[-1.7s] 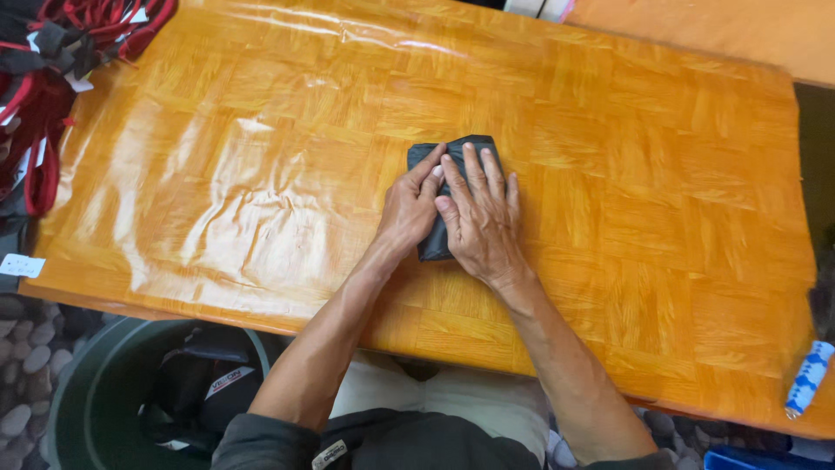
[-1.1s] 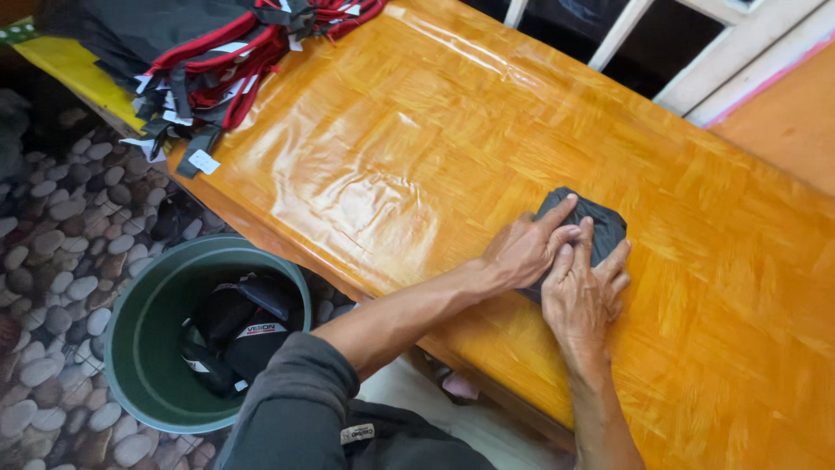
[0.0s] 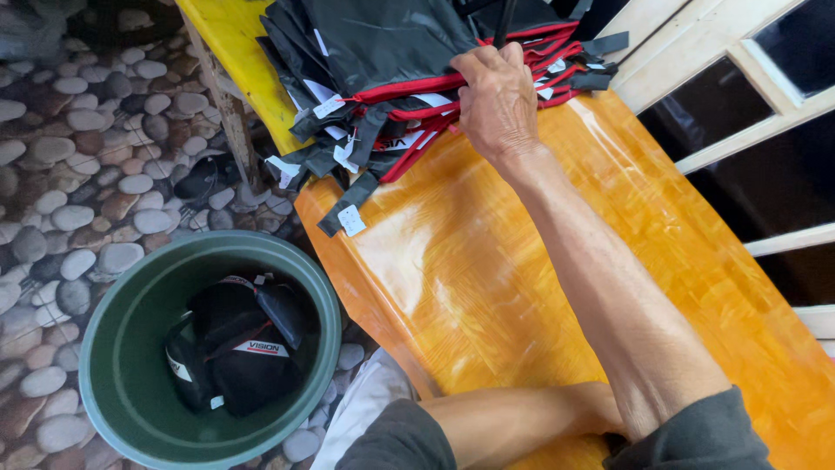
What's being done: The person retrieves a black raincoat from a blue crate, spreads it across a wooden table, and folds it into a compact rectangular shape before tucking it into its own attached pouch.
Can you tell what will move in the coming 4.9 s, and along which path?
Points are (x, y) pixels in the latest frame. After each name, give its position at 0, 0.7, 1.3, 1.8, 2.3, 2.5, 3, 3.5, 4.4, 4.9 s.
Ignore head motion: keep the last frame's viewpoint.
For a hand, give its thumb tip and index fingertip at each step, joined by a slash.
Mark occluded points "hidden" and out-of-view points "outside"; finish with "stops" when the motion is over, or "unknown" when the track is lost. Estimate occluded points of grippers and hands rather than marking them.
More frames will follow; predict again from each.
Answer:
black pouch with red zipper: (389, 42) (543, 173) (641, 313) (641, 313) (640, 305) (601, 274) (618, 342) outside outside outside
left hand: (656, 410)/(670, 392) (719, 450)/(725, 448) outside/(809, 445) outside (767, 456)/(798, 445) (697, 404)/(715, 392) (788, 425)/(786, 420) outside outside outside
right hand: (465, 90)/(451, 66) (701, 202)/(689, 199) outside outside outside outside outside outside outside outside

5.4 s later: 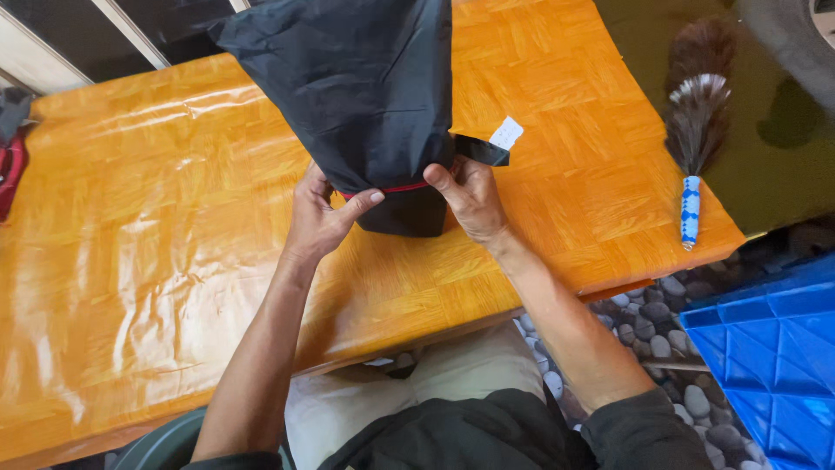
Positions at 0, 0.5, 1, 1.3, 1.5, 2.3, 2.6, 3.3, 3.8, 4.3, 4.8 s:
folded black raincoat: (402, 211) (404, 224) (406, 221) (414, 224) (418, 225) (417, 221) (418, 224) (409, 234) (406, 238) hidden hidden
black pouch with red zipper: (359, 89) (383, 103) (363, 102) (372, 113) (371, 117) (368, 101) (374, 104) (398, 121) (389, 154) (394, 168) (391, 176)
left hand: (378, 208)/(360, 180) (380, 214)/(371, 181) (383, 224)/(371, 177) (396, 235)/(372, 190) (400, 234)/(379, 195) (400, 236)/(380, 196) (397, 240)/(380, 203) (389, 247)/(372, 185) (388, 247)/(381, 214) stops
right hand: (428, 169)/(423, 158) (427, 204)/(437, 179) (451, 190)/(469, 153) (445, 199)/(466, 180) (444, 197)/(467, 178) (465, 178)/(470, 161) (462, 174)/(465, 167) (430, 219)/(442, 184) (420, 233)/(439, 192) (418, 246)/(435, 198) (416, 244)/(438, 202)

